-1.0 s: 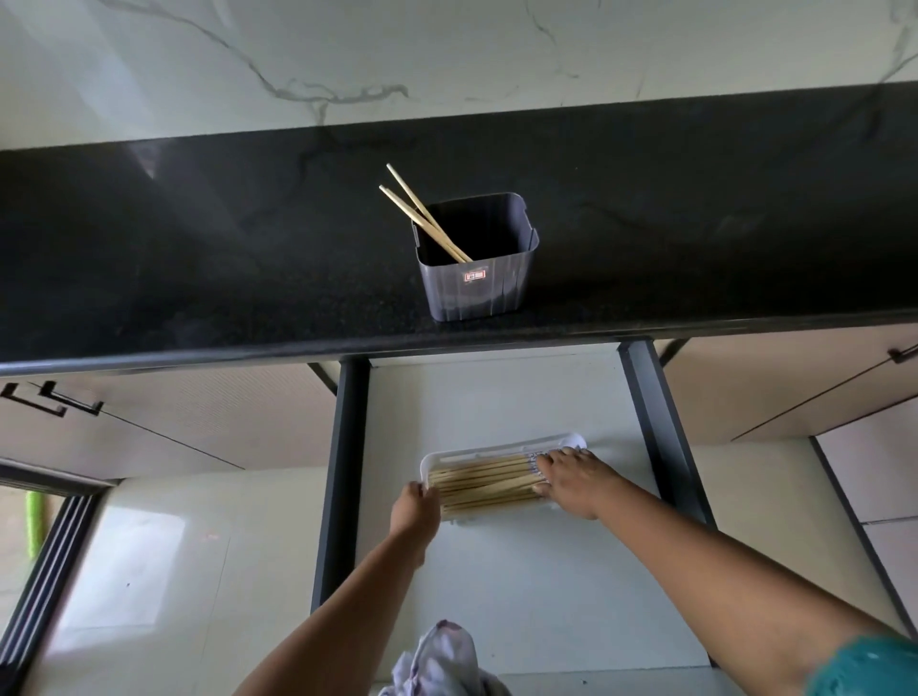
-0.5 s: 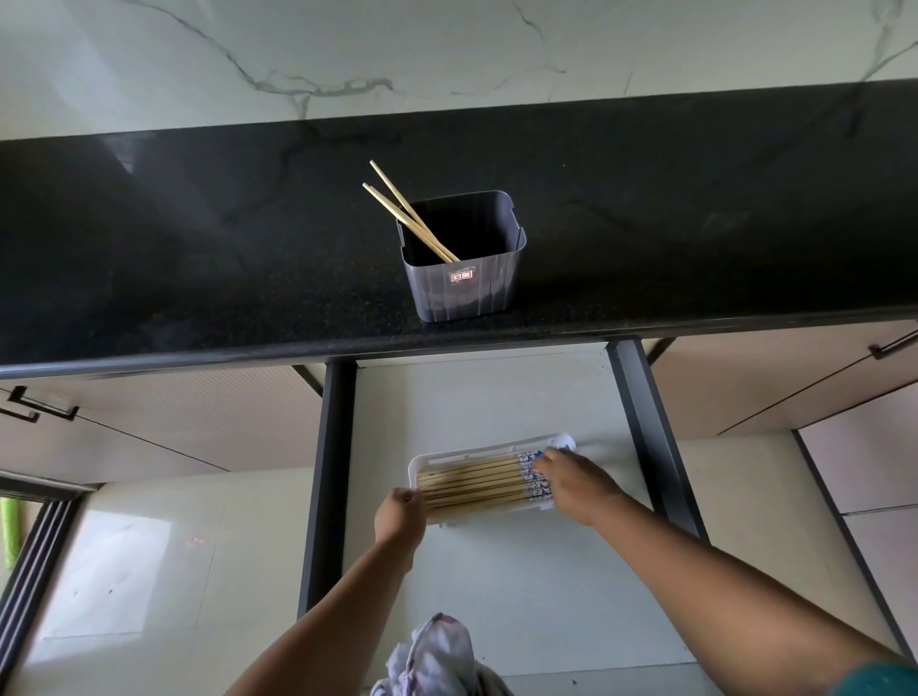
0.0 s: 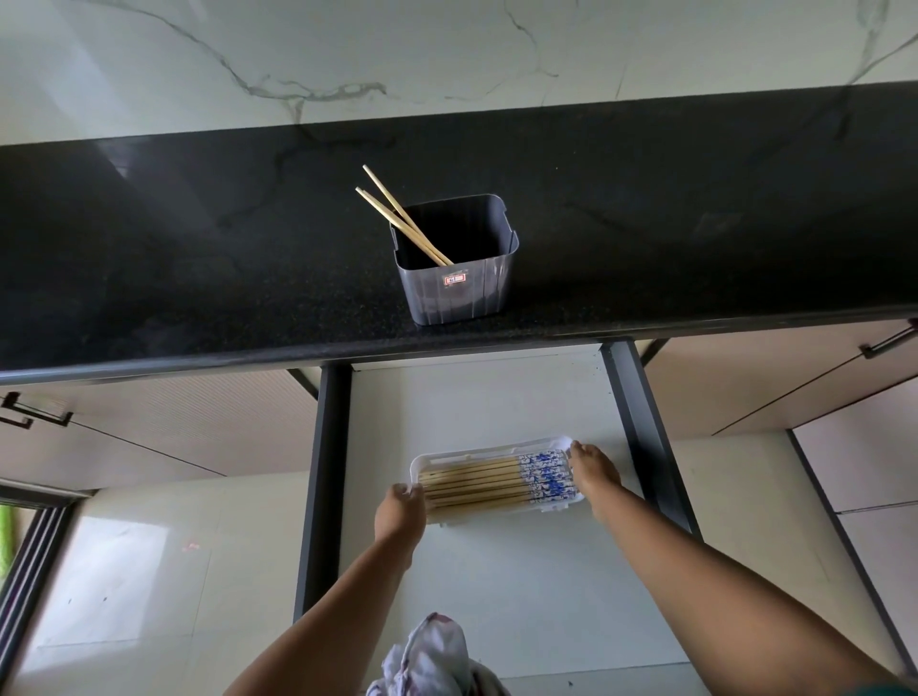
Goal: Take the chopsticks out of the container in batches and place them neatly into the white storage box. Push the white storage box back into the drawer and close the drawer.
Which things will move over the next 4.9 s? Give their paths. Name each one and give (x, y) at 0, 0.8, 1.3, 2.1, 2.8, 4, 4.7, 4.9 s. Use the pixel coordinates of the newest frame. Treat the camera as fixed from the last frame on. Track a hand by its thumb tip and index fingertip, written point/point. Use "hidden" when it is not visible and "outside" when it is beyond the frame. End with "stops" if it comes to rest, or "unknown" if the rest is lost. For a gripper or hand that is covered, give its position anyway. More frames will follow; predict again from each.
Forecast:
small bunch of wooden chopsticks: (406, 224) (398, 219) (462, 354) (481, 484) (484, 483) (493, 498) stops
white plastic storage box: (496, 481) (496, 481) (496, 481) (496, 481) (493, 478) (494, 498) (506, 549) (506, 549)
kitchen drawer with dark sides: (495, 534) (495, 534) (495, 534) (495, 534) (495, 534) (495, 534) (524, 638) (523, 644)
left hand: (415, 485)/(411, 490) (412, 231)/(390, 226) (407, 331)/(397, 310) (437, 482)/(439, 496) (414, 500)/(425, 498) (414, 510)/(410, 503) outside outside
right hand: (581, 445)/(583, 450) (434, 258)/(439, 262) (501, 367)/(471, 353) (525, 485)/(506, 472) (543, 480)/(519, 466) (578, 501)/(591, 484) outside outside

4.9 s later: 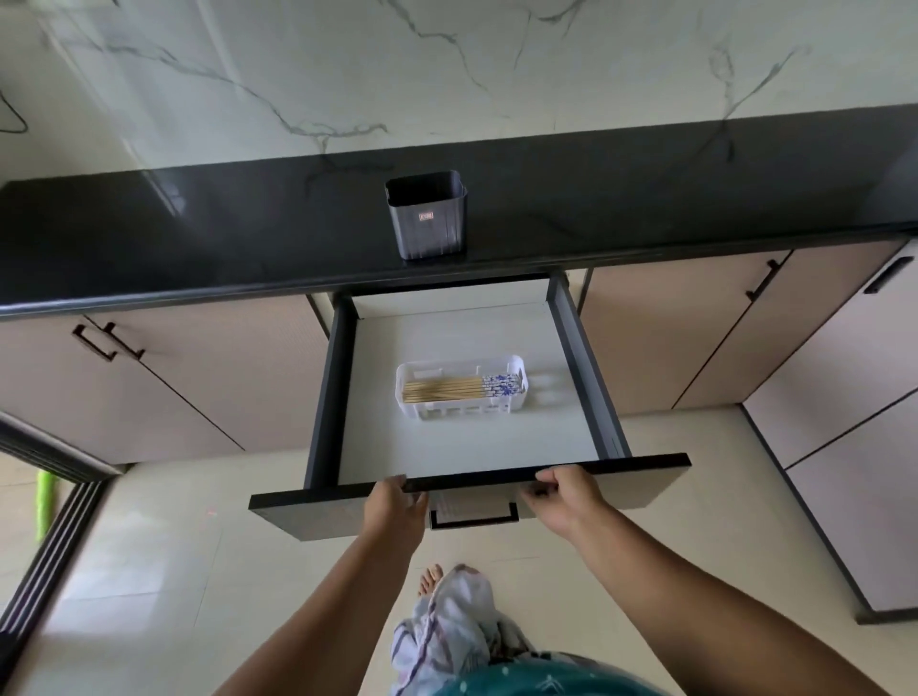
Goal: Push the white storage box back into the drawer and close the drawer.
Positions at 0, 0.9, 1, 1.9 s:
kitchen drawer with dark sides: (465, 416) (452, 297) (451, 294) (452, 281)
left hand: (415, 492)/(405, 485) (375, 296)/(391, 315) (371, 287)/(396, 301) (449, 315)/(436, 283)
right hand: (541, 487)/(540, 472) (500, 329)/(503, 313) (492, 313)/(508, 295) (462, 308)/(479, 281)

